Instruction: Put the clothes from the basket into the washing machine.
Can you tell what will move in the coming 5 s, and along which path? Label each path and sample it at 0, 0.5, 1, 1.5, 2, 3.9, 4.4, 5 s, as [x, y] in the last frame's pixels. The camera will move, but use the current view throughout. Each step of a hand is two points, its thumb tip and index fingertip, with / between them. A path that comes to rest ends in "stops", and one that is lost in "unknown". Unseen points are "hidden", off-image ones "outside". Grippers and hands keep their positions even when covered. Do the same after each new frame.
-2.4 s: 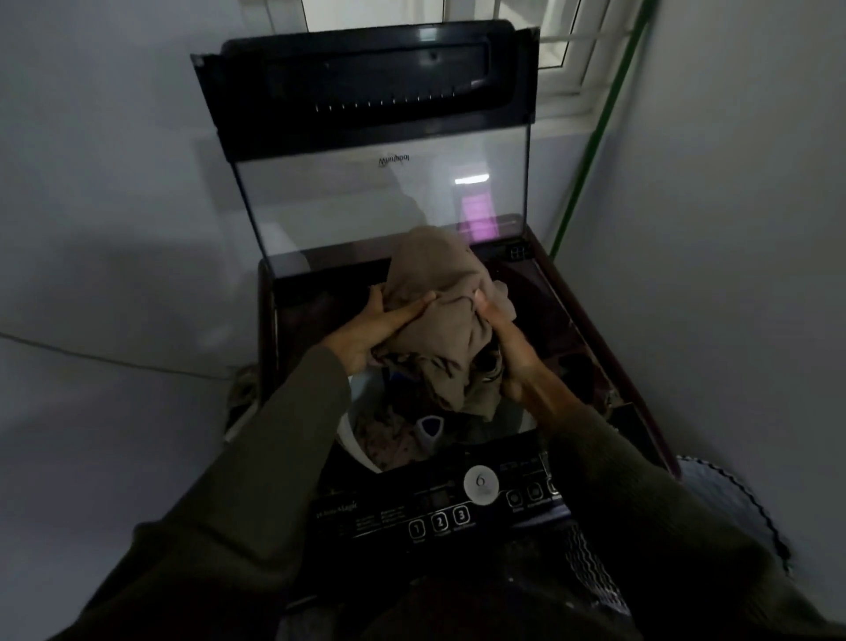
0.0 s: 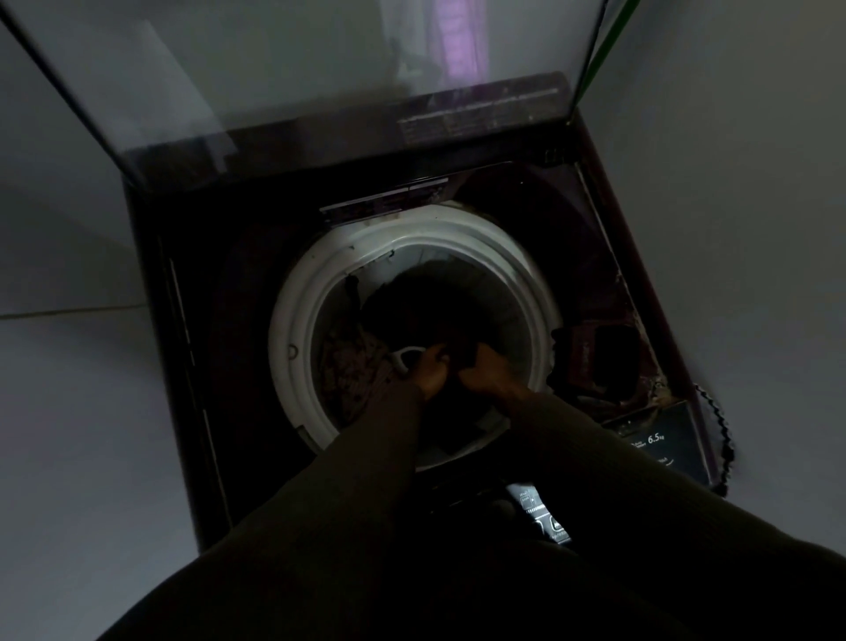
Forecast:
dark pinstriped garment: hidden hidden hidden hidden [783, 481] [616, 432] [640, 442] [706, 505]
left hand: [440, 363]/[440, 353] [447, 372]/[442, 335] [581, 386]/[579, 323] [790, 448]/[784, 381] [815, 468]/[802, 423] unknown

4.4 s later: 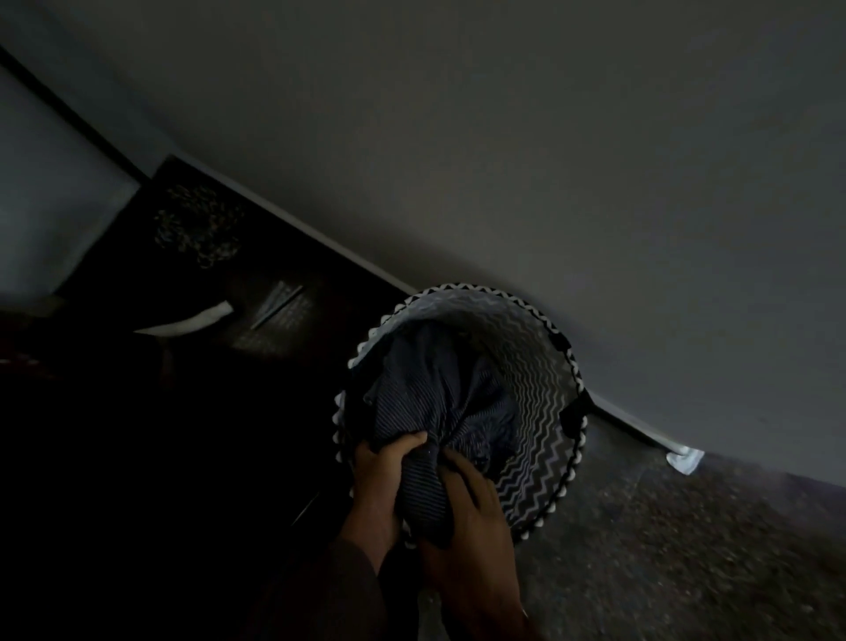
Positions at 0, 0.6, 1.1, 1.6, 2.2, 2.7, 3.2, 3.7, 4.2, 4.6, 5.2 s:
dark pinstriped garment: [436, 416] [531, 487] [515, 469] [481, 490] [471, 352] hidden hidden hidden hidden hidden hidden
left hand: [422, 437]/[407, 430] [377, 427]/[377, 419] [418, 440]/[391, 407] [430, 417]/[422, 397] [368, 328]/[422, 334] unknown

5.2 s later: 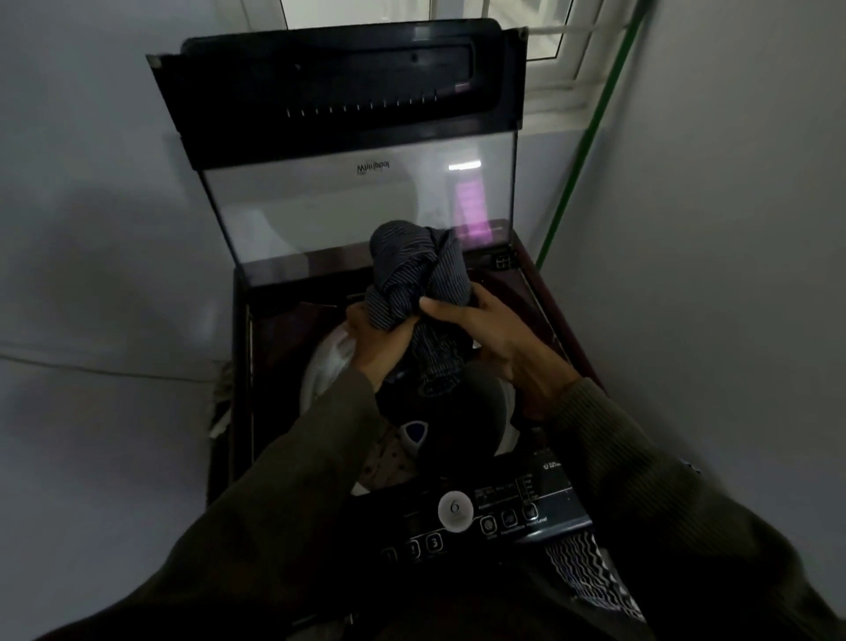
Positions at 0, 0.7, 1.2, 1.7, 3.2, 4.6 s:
dark pinstriped garment: [420, 293] [393, 381] [376, 415] [388, 389] hidden hidden
left hand: [424, 296]/[387, 291] [368, 381]/[381, 390] unknown
right hand: [423, 305]/[438, 289] [405, 406]/[428, 376] [395, 444]/[396, 417] [399, 420]/[412, 390] [737, 553]/[762, 521] [599, 555]/[623, 530]

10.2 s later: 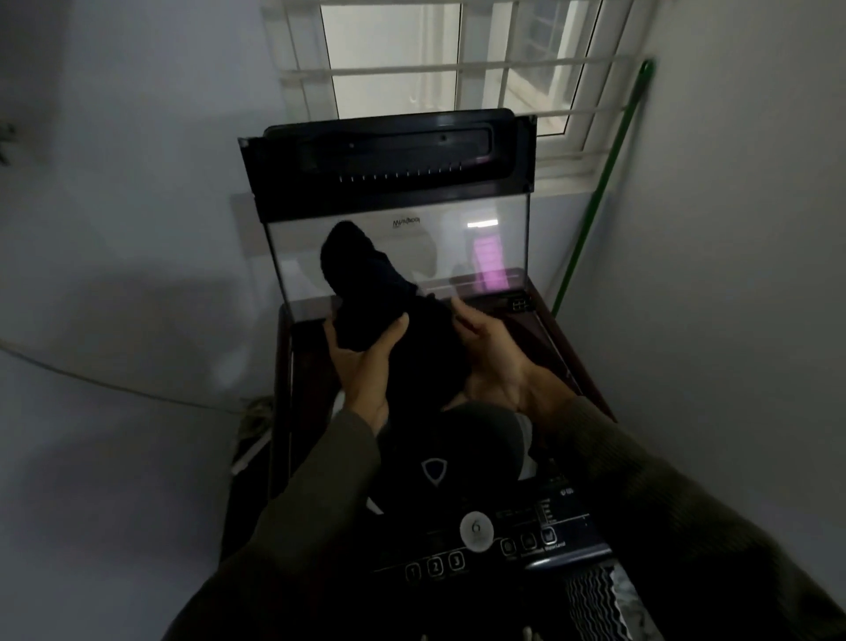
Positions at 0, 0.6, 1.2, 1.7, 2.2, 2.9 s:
plain dark navy garment: [403, 337] [426, 413] [415, 435] [417, 445] [451, 435] [451, 435]
left hand: [413, 316]/[375, 307] [420, 387]/[421, 391] [395, 424]/[383, 434] [403, 437]/[393, 436] [452, 427]/[439, 405] [669, 467]/[640, 414]
right hand: [445, 310]/[418, 326] [422, 405]/[439, 392] [408, 452]/[422, 439] [424, 459]/[432, 436] [453, 434]/[471, 401] [675, 468]/[699, 433]

